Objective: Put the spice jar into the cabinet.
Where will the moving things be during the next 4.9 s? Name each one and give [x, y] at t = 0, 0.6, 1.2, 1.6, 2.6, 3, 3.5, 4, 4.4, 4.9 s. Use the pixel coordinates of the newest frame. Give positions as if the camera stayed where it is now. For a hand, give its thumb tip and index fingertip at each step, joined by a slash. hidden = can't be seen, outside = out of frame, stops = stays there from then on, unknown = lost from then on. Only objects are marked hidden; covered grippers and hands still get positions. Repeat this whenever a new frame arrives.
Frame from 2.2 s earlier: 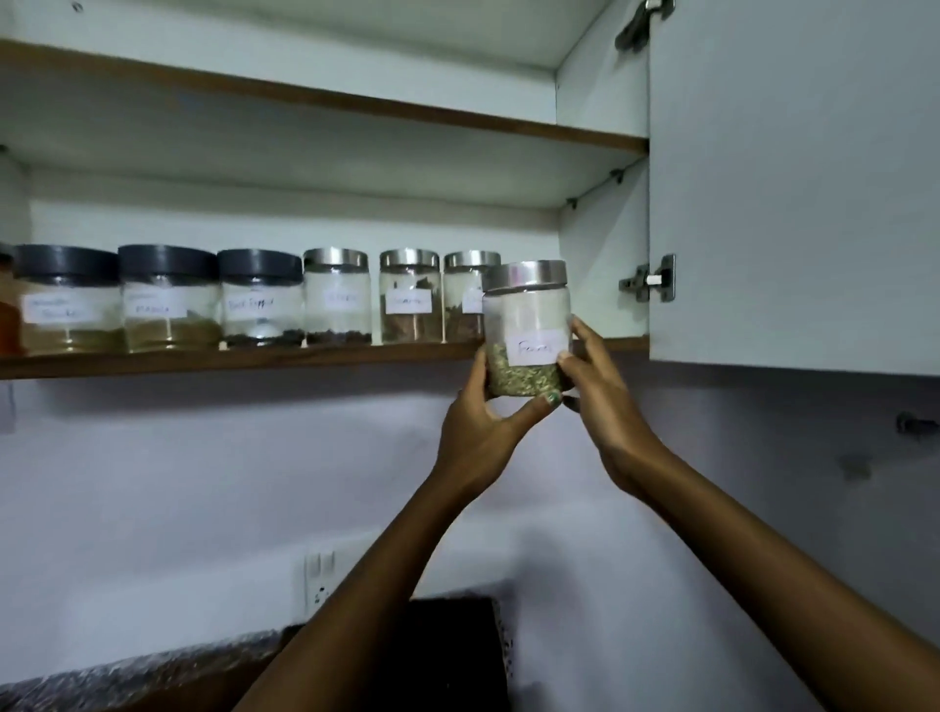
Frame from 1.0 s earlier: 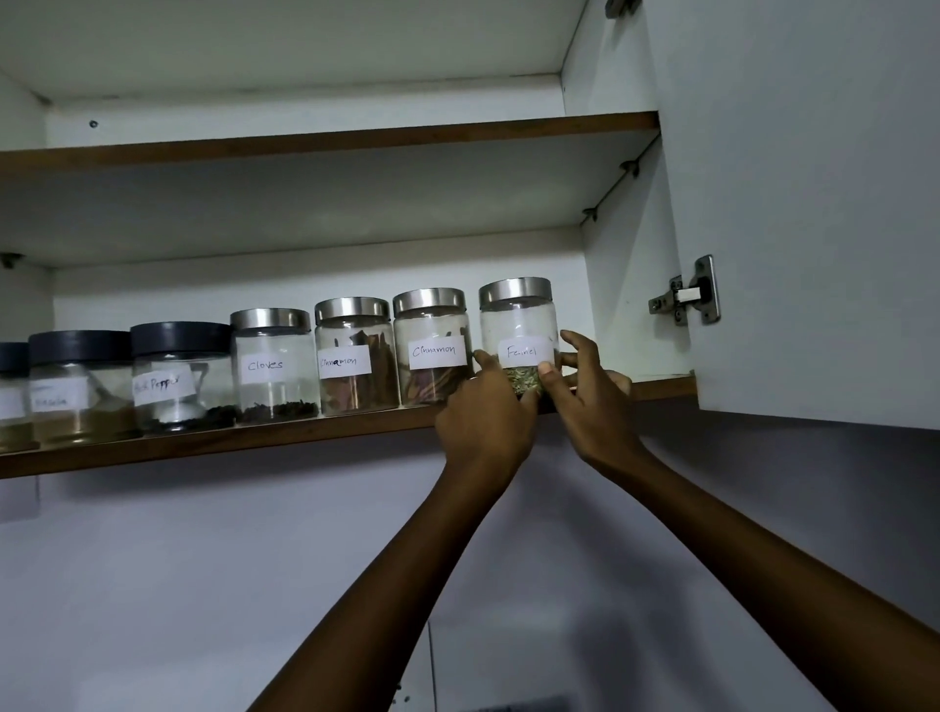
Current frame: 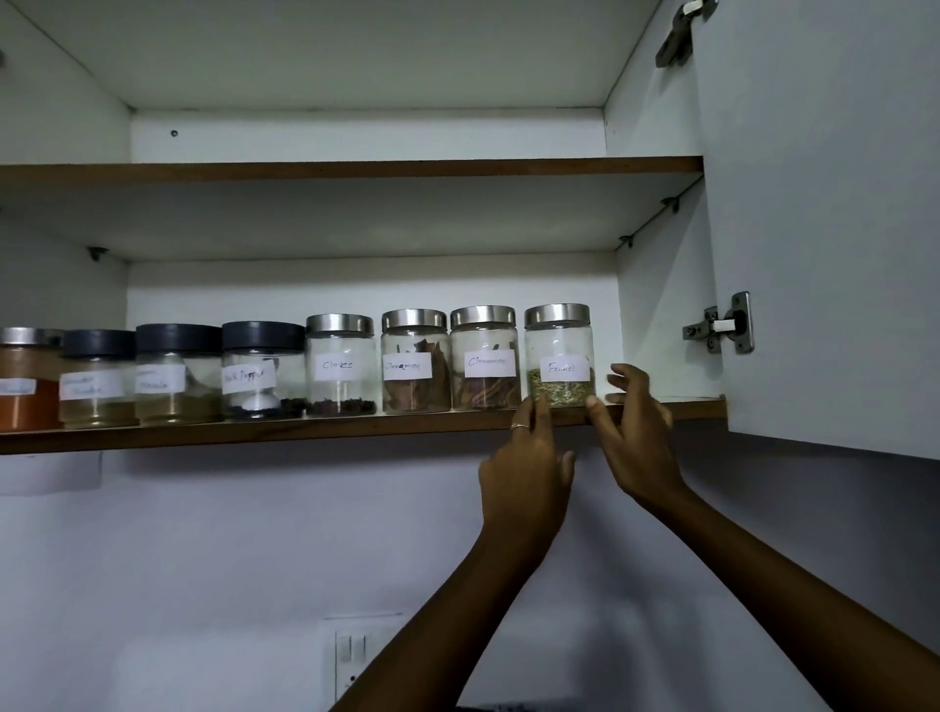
black pepper jar with steel lid: hidden outside outside outside outside outside outside outside outside [354, 693]
left hand: [572, 445]/[540, 387] [308, 675]/[324, 632] outside outside outside outside outside outside outside outside/[327, 662]
right hand: [589, 398]/[610, 366] [362, 591]/[363, 559] outside outside outside outside outside outside/[353, 654] [320, 698]/[354, 603] [355, 657]/[369, 552]

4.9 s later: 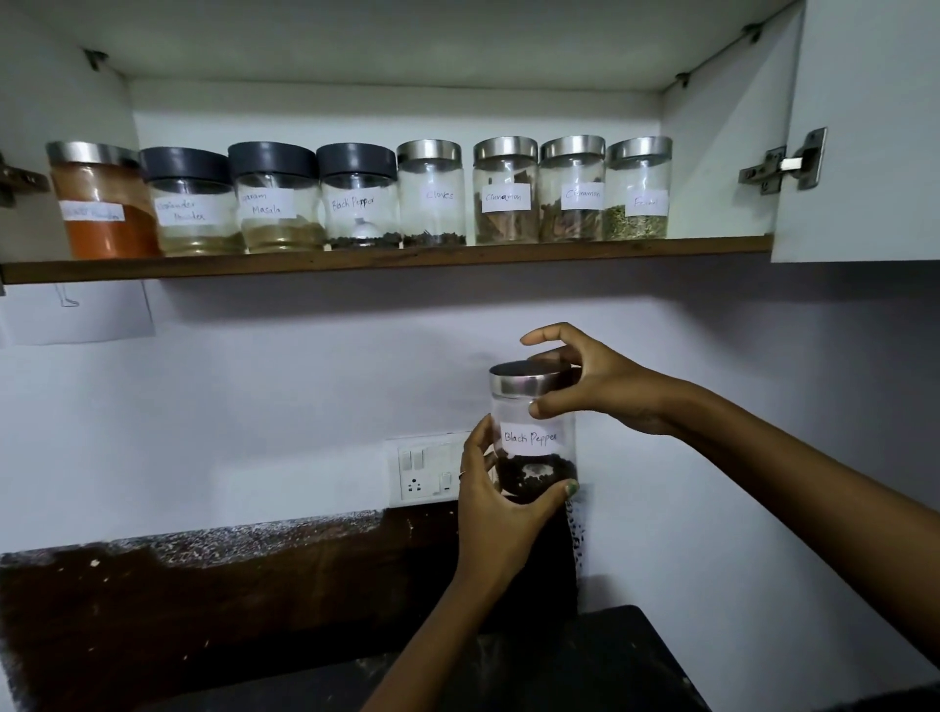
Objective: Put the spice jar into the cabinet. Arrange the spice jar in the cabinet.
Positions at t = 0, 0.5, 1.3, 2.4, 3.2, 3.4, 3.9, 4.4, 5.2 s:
black pepper jar with steel lid: [533, 432] [559, 384] [756, 177] [711, 184] [710, 187] [710, 187] [710, 187] hidden hidden
left hand: [573, 486]/[503, 417] [603, 435]/[532, 372] [771, 246]/[704, 173] [728, 249]/[689, 192] [671, 286]/[677, 255] [587, 260]/[599, 235] [367, 232]/[382, 204] [90, 192]/[106, 161] [79, 161]/[91, 134]
right hand: [529, 411]/[518, 346] [578, 382]/[573, 335] [769, 185]/[798, 153] [722, 223]/[739, 201] [677, 262]/[660, 259] [609, 249]/[597, 247] [399, 241]/[384, 227] [152, 203]/[144, 179] [192, 180]/[165, 142]

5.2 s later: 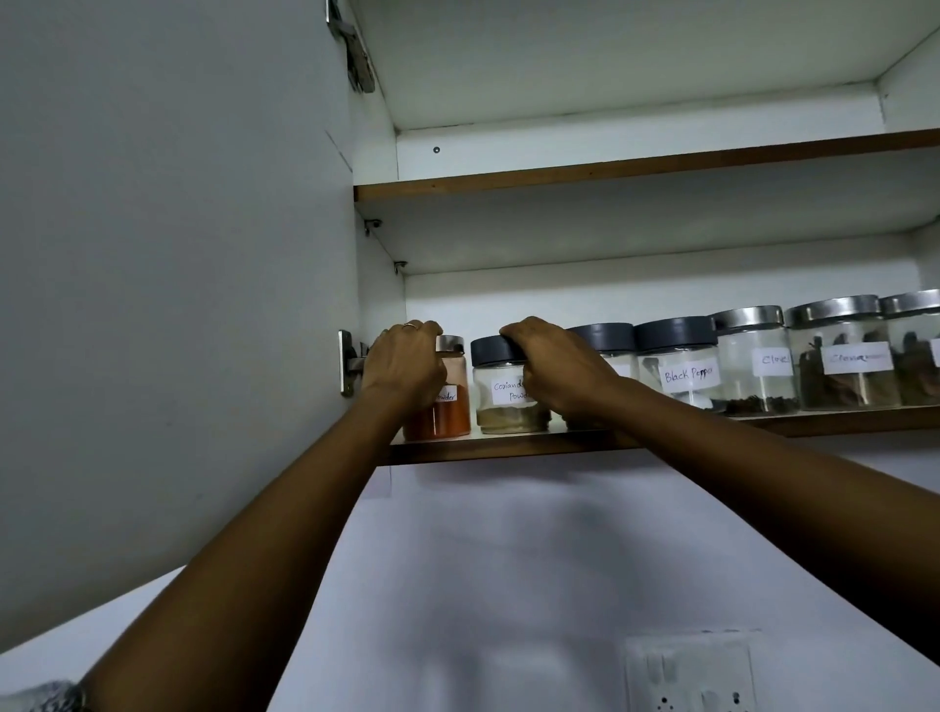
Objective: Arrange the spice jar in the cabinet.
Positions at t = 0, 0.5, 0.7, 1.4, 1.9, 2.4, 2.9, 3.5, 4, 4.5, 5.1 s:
coriander powder jar with dark lid: [508, 385] [501, 386] [499, 387] [493, 391] [488, 393] [482, 394] [481, 396] [495, 395] stops
garam masala jar with dark lid: [604, 357] [604, 357] [604, 357] [604, 357] [604, 357] [604, 357] [604, 357] [604, 357] [604, 357] [598, 379] [590, 380]
left hand: [430, 353]/[434, 329] [428, 364]/[437, 326] [430, 366]/[438, 325] [424, 377]/[441, 337] [431, 384]/[442, 347] [423, 388]/[436, 339] [423, 389]/[433, 339] [466, 344]/[456, 313] [589, 266]/[589, 275] [605, 318]/[617, 313] [576, 335]/[607, 322]
right hand: [536, 365]/[506, 332] [515, 378]/[497, 340] [514, 379]/[494, 344] [499, 379]/[486, 353] [490, 385]/[478, 355] [488, 389]/[471, 356] [487, 390]/[470, 346] [442, 337]/[426, 308] [615, 222]/[621, 218] [714, 327]/[677, 324] [703, 338]/[660, 327]

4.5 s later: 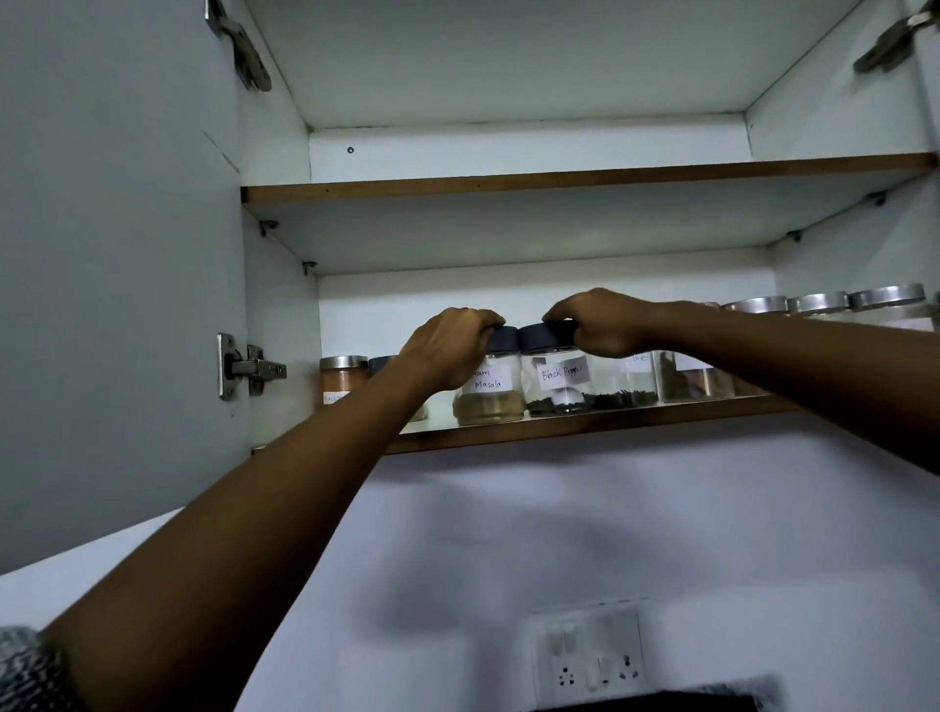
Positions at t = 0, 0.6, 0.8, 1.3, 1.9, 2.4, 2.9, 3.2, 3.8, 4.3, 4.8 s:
garam masala jar with dark lid: [486, 377] [481, 378] [479, 377] [466, 380] [452, 383] [448, 383] [448, 384] [448, 387] [445, 366] stops
black pepper jar with dark lid: [555, 368] [548, 371] [544, 372] [525, 374] [505, 377] [496, 378] [496, 379] [496, 382] stops
cloves jar with steel lid: [624, 376] [624, 376] [624, 376] [624, 376] [624, 376] [624, 376] [624, 376] [624, 376] [624, 376] [624, 376] [636, 361]
left hand: [485, 321]/[500, 316] [464, 336]/[495, 324] [460, 341]/[492, 326] [444, 352]/[477, 334] [436, 360]/[465, 344] [434, 366]/[459, 347] [434, 369]/[456, 343] [436, 367]/[446, 367] [497, 307]/[507, 301] [608, 305]/[606, 284] [603, 328]/[621, 316]
right hand: [578, 330]/[553, 326] [573, 339]/[540, 329] [565, 344]/[536, 333] [544, 357]/[518, 343] [515, 365]/[496, 351] [503, 368]/[490, 356] [504, 368]/[492, 360] [504, 354]/[491, 332] [610, 279]/[592, 283] [722, 307]/[698, 286] [724, 323]/[687, 307]

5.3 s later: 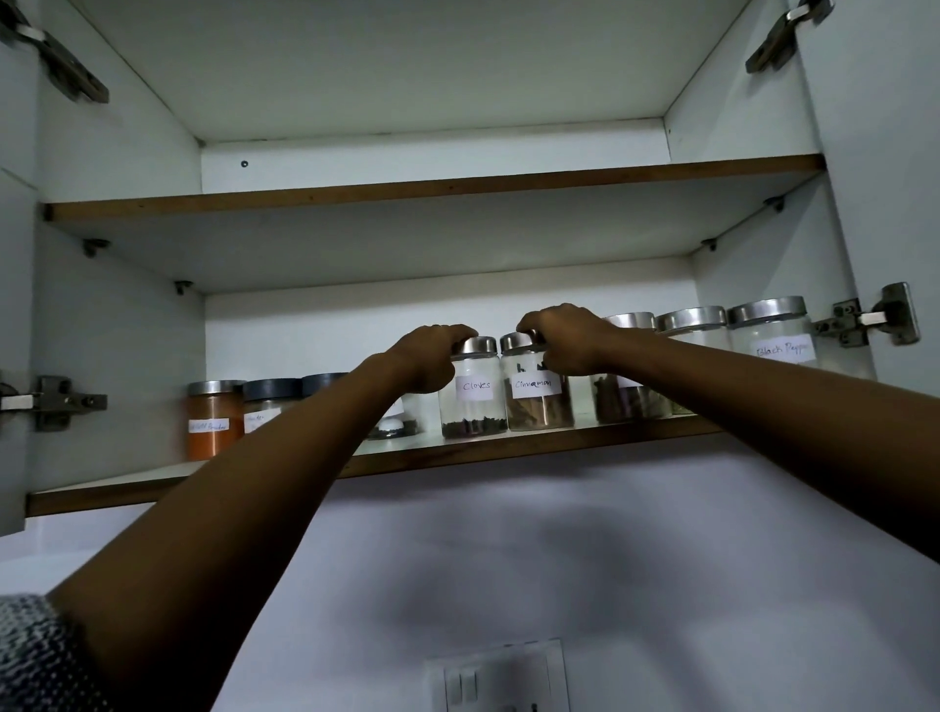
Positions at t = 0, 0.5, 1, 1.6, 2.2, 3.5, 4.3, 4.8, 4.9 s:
fennel jar with steel lid: [696, 335] [696, 335] [696, 335] [696, 335] [696, 335] [696, 335] [704, 370] [659, 375] [652, 375]
cloves jar with steel lid: [472, 388] [454, 393] [443, 393] [444, 395] [451, 385] stops
cinnamon jar with steel lid: [536, 382] [512, 387] [494, 389] [488, 392] [496, 392] stops
cinnamon jar with steel lid: [630, 374] [630, 374] [630, 374] [630, 374] [630, 374] [630, 374] [629, 374] [591, 378] [586, 378]
left hand: [434, 361]/[472, 333] [422, 376]/[453, 347] [415, 386]/[441, 350] [408, 390]/[437, 347] [415, 370]/[436, 331] [591, 325]/[602, 307] [588, 340]/[613, 321] [556, 357]/[576, 333] [551, 360]/[572, 336]
right hand: [547, 350]/[521, 326] [520, 362]/[502, 341] [501, 368]/[486, 350] [494, 378]/[480, 358] [500, 369]/[476, 336] [706, 314]/[674, 298] [703, 339]/[674, 329] [642, 356]/[622, 336] [636, 357]/[617, 338]

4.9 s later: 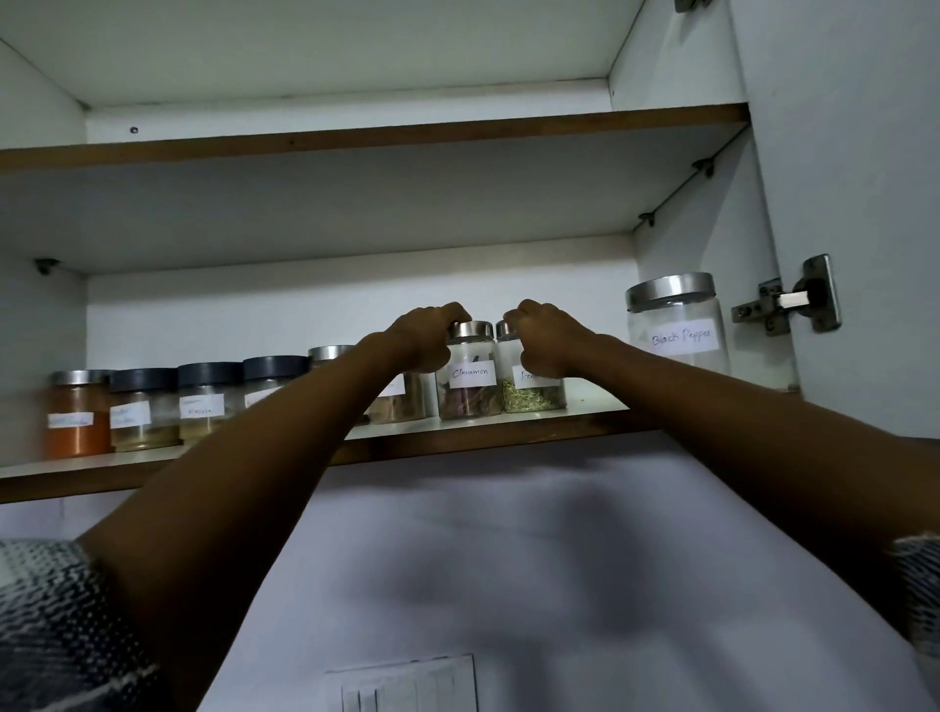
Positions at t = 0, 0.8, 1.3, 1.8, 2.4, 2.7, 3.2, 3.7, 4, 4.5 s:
fennel jar with steel lid: [529, 367] [495, 383] [490, 385] [507, 355] stops
black pepper jar with steel lid: [679, 329] [679, 329] [679, 329] [679, 329] [679, 329] [670, 344] [667, 346] [635, 351] [612, 356] [580, 363]
cinnamon jar with steel lid: [467, 370] [450, 378] [450, 380] [449, 365] stops
left hand: [433, 348]/[463, 321] [439, 369]/[447, 336] [432, 371]/[446, 332] [458, 338]/[474, 317] [633, 280]/[625, 254] [667, 275]/[666, 256] [648, 287]/[659, 281] [583, 315]/[623, 289] [558, 321]/[601, 298] [537, 334]/[569, 318]
right hand: [529, 345]/[514, 324] [502, 366]/[487, 337] [507, 373]/[478, 330] [512, 347]/[494, 341] [649, 247]/[635, 260] [708, 258]/[675, 273] [699, 279]/[667, 292] [671, 298]/[647, 308] [641, 312]/[631, 320] [602, 332]/[592, 330]

